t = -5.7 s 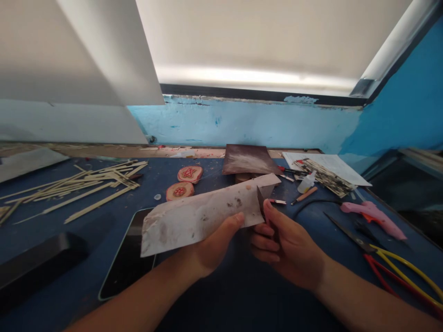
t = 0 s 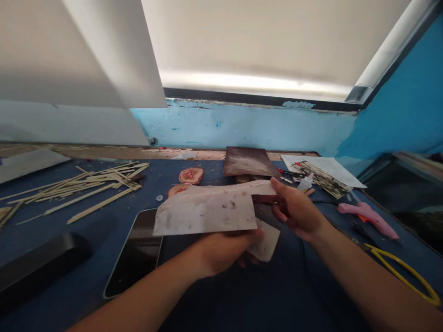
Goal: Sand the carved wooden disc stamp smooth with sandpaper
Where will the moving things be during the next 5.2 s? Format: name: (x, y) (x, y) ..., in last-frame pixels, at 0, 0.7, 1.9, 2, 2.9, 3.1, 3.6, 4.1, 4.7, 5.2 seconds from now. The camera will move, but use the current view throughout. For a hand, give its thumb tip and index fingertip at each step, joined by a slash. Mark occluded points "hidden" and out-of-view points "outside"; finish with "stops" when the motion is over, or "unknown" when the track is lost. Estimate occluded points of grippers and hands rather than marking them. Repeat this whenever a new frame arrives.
large sandpaper sheet: (210, 208) hidden (266, 163) stops
small sandpaper piece: (265, 241) (259, 265) (267, 215) (266, 214) (255, 217) (253, 217) (264, 210) (256, 211) (256, 216) (253, 229)
large red-carved wooden disc stamp: (188, 214) (188, 214) (204, 209) (204, 209) (238, 230) (238, 228) (238, 233) (233, 226) (231, 228) (228, 225)
left hand: (266, 230)/(260, 246) (268, 262)/(247, 273) (215, 214)/(205, 206) (216, 213)/(204, 209) (253, 247)/(236, 218) (248, 238)/(238, 213) (237, 193)/(254, 211) (235, 196)/(250, 210) (233, 199)/(248, 207) (234, 201)/(249, 206)

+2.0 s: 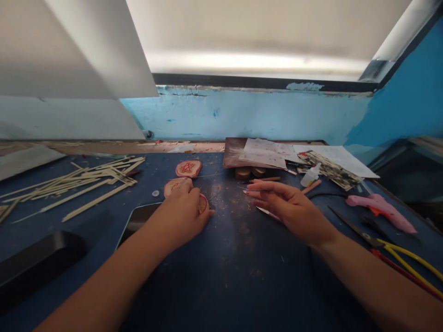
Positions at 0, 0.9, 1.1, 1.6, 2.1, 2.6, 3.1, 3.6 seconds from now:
small sandpaper piece: (267, 210) (254, 213) (253, 213) (264, 206) (255, 207) (256, 212) (253, 227) (253, 219)
large red-carved wooden disc stamp: (201, 204) (235, 228) (235, 226) (233, 234) (227, 226) (225, 228) (223, 225) (228, 230)
left hand: (214, 208)/(202, 204) (252, 245)/(235, 214) (248, 236)/(237, 209) (233, 187)/(254, 207) (232, 191)/(249, 207) (230, 194)/(246, 203) (231, 196)/(247, 202) (232, 201)/(246, 206)
right hand: (259, 192)/(250, 189) (243, 215)/(241, 205) (242, 222)/(240, 204) (248, 218)/(254, 214) (249, 216)/(252, 210) (246, 219)/(249, 221) (246, 227)/(249, 231) (248, 225)/(247, 226)

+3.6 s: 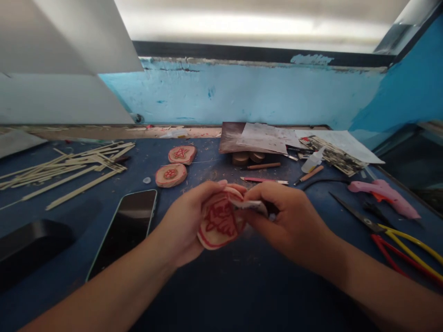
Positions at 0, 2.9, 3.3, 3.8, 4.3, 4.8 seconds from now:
small sandpaper piece: (251, 206) (257, 197) (250, 216) (251, 209) (252, 213) (259, 211)
large red-carved wooden disc stamp: (221, 218) (215, 209) (217, 211) (221, 219) (226, 224) (221, 218)
left hand: (228, 187)/(243, 192) (220, 170)/(235, 185) (226, 179)/(243, 190) (226, 185)/(241, 193) (230, 187)/(245, 196) (229, 178)/(243, 195)
right hand: (245, 212)/(244, 214) (255, 206)/(255, 176) (241, 221)/(243, 217) (241, 217)/(245, 217) (246, 224)/(250, 227) (253, 220)/(252, 223)

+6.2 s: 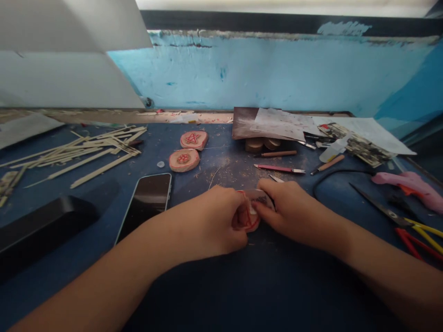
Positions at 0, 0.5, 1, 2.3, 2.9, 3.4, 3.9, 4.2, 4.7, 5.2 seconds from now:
small sandpaper piece: (260, 200) (264, 208) (262, 191) (261, 195) (263, 200) (264, 194) (264, 198) (264, 199) (266, 209) (262, 208)
left hand: (241, 233)/(240, 238) (242, 237)/(244, 239) (250, 189)/(242, 197) (244, 183)/(241, 190) (242, 178)/(240, 186) (243, 173)/(239, 179) (242, 172)/(238, 179) (258, 206)/(244, 218) (249, 235)/(248, 229) unknown
right hand: (260, 205)/(266, 209) (261, 214)/(266, 219) (268, 203)/(256, 197) (258, 203)/(259, 195) (261, 208)/(269, 209) (261, 205)/(269, 206) (260, 204)/(262, 194) (260, 195)/(257, 188) (264, 219)/(255, 203) (271, 214)/(255, 213)

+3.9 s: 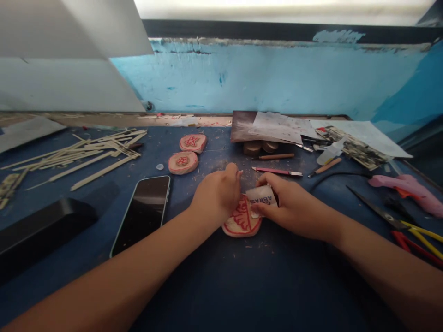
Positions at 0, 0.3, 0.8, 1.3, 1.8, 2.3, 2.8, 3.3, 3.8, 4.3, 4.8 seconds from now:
small sandpaper piece: (261, 200) (260, 201) (262, 211) (259, 209) (255, 206) (253, 211) (256, 209) (257, 220) (263, 222) (256, 211) (259, 202)
large red-carved wooden disc stamp: (242, 218) (242, 218) (243, 218) (243, 213) stops
left hand: (239, 174)/(236, 180) (253, 207)/(240, 219) (245, 236)/(244, 230) unknown
right hand: (256, 206)/(259, 196) (257, 197)/(254, 190) (261, 221)/(252, 205) (268, 215)/(252, 215) (264, 209)/(258, 211) (259, 212)/(254, 217) (259, 214)/(252, 218) (259, 222)/(249, 225) (260, 222)/(251, 227) (258, 218)/(249, 220) (258, 212)/(251, 213)

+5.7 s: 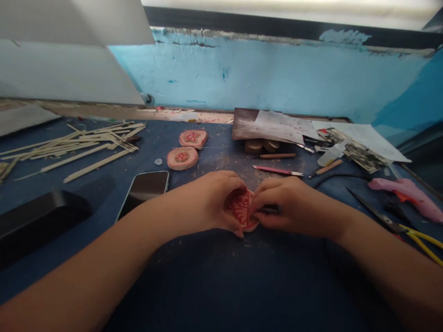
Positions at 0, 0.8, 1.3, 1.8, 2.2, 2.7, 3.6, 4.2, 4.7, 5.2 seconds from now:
small sandpaper piece: (267, 209) (265, 211) (255, 196) (265, 221) (267, 222) (265, 209) (267, 229) (268, 208) (270, 206) (269, 220)
large red-carved wooden disc stamp: (242, 209) (244, 212) (245, 212) (244, 215) (246, 215) stops
left hand: (247, 234)/(249, 197) (247, 237)/(249, 199) (245, 236)/(251, 199) (247, 242)/(253, 202) (250, 241)/(254, 201) (250, 246)/(254, 205) (251, 244)/(254, 205) (252, 245)/(252, 206) stops
right hand: (258, 213)/(250, 213) (258, 213)/(251, 215) (256, 201)/(252, 203) (263, 220)/(255, 225) (267, 219)/(256, 226) (264, 222)/(257, 227) stops

